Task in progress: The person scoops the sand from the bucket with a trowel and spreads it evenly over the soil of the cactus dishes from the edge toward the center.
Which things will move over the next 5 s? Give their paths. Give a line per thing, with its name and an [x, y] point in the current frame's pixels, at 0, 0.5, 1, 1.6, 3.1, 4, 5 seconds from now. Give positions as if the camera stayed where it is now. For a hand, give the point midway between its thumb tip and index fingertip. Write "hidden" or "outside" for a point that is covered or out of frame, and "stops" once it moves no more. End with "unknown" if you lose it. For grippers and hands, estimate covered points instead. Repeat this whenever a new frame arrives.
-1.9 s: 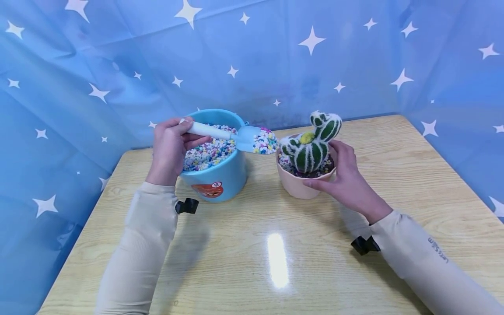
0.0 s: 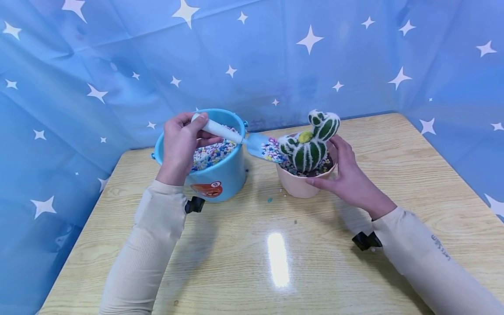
light blue trowel with white handle: [243, 141] [245, 143] [249, 145] [256, 147] [258, 144] [169, 131] [161, 138]
left hand: [214, 115] [217, 113] [221, 113] [231, 113] [241, 109] [124, 111] [132, 93]

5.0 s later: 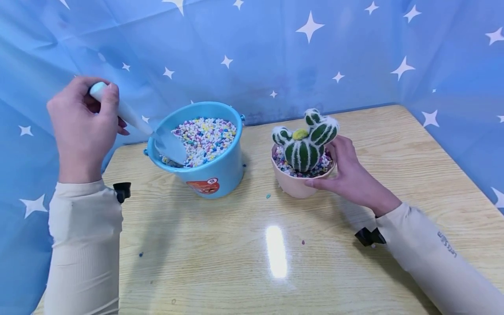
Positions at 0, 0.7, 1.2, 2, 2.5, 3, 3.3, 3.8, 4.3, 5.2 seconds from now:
light blue trowel with white handle: [151, 134] [162, 145] [167, 143] [166, 138] [170, 137] [186, 132] [196, 134] [210, 135] [223, 137] [234, 141]
left hand: [118, 85] [130, 119] [133, 124] [131, 131] [132, 131] [147, 126] [155, 126] [170, 122] [184, 122] [199, 117]

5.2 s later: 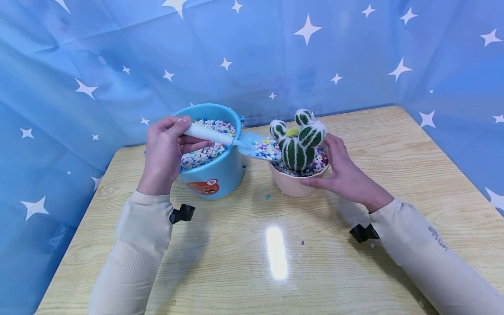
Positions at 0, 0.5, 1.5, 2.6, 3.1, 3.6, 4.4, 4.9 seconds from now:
light blue trowel with white handle: [233, 142] [236, 144] [243, 145] [245, 142] [198, 121] [152, 129] [165, 140] [170, 142]
left hand: [198, 119] [201, 117] [211, 112] [217, 106] [152, 94] [106, 106] [131, 117] [135, 123]

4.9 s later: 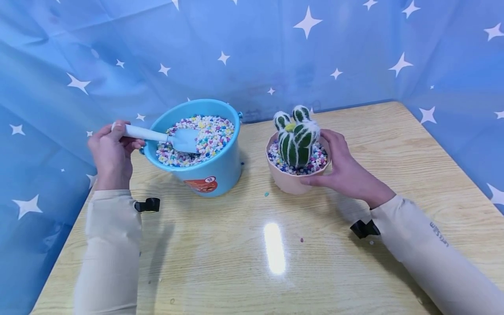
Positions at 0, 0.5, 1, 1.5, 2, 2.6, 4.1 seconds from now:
light blue trowel with white handle: [166, 138] [166, 135] [164, 134] [167, 132] [178, 132] [200, 132] [218, 137]
left hand: [130, 119] [130, 124] [128, 126] [125, 129] [136, 126] [160, 122] [178, 121]

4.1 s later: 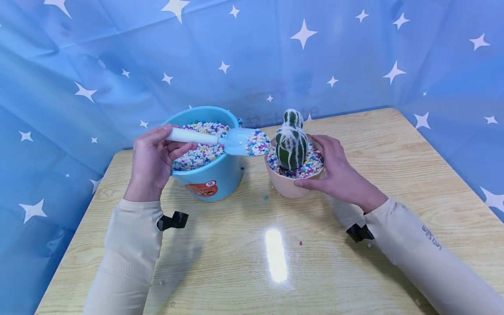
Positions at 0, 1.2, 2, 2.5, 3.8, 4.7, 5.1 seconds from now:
light blue trowel with white handle: [218, 141] [226, 139] [231, 141] [236, 141] [242, 136] [138, 128] [157, 141]
left hand: [180, 126] [189, 122] [197, 117] [203, 114] [218, 103] [97, 95] [123, 116]

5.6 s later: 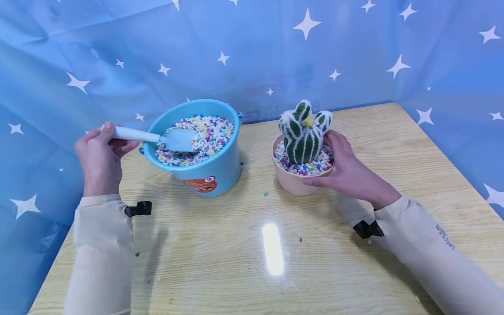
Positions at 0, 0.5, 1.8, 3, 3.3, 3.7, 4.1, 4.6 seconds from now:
light blue trowel with white handle: [159, 138] [165, 137] [210, 130] [238, 130] [242, 130] [245, 131] [241, 130] [182, 102]
left hand: [120, 122] [125, 127] [166, 116] [201, 103] [209, 101] [218, 103] [210, 103] [126, 86]

